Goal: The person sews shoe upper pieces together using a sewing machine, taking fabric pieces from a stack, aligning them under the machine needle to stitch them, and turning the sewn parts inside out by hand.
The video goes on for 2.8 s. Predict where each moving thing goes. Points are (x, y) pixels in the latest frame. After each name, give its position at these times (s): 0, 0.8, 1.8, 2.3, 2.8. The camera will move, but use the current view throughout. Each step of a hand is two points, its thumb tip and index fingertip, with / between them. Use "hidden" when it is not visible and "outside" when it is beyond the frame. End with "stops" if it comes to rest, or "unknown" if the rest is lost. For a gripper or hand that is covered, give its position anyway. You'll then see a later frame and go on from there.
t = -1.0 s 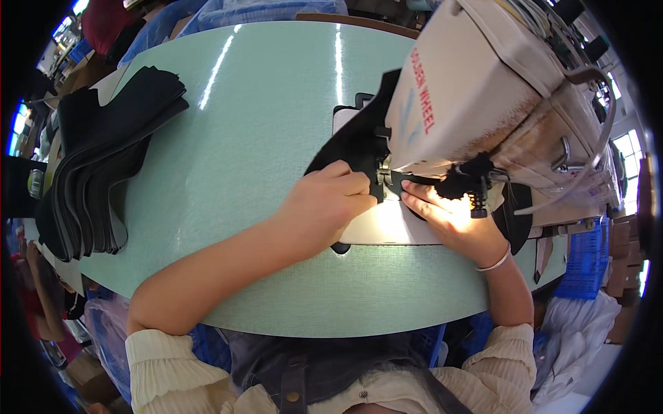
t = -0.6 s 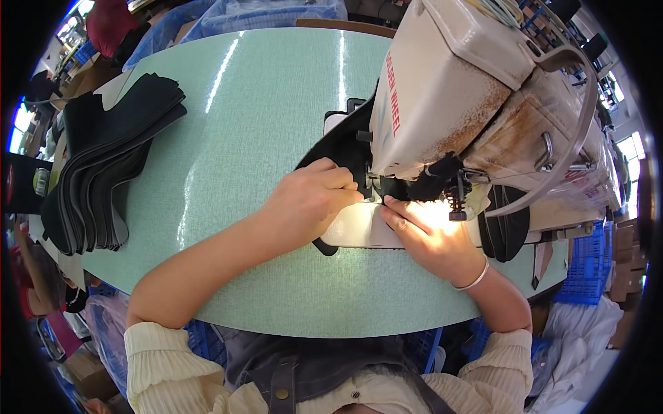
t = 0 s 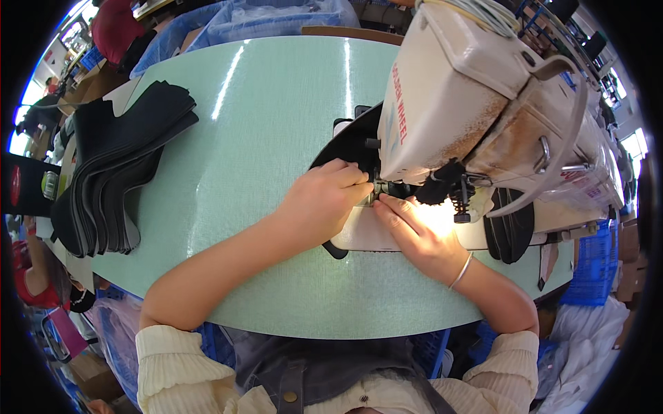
black fabric shoe upper: (350, 148) (350, 142) (346, 142) (354, 164) (355, 153)
left hand: (347, 199)/(365, 190) (343, 221)/(345, 225) (328, 214)/(337, 212) (346, 245)/(362, 225) (353, 233)/(365, 204)
right hand: (397, 226)/(377, 203) (415, 220)/(404, 202) (434, 219)/(424, 204) (412, 243)/(401, 227) (409, 234)/(392, 214)

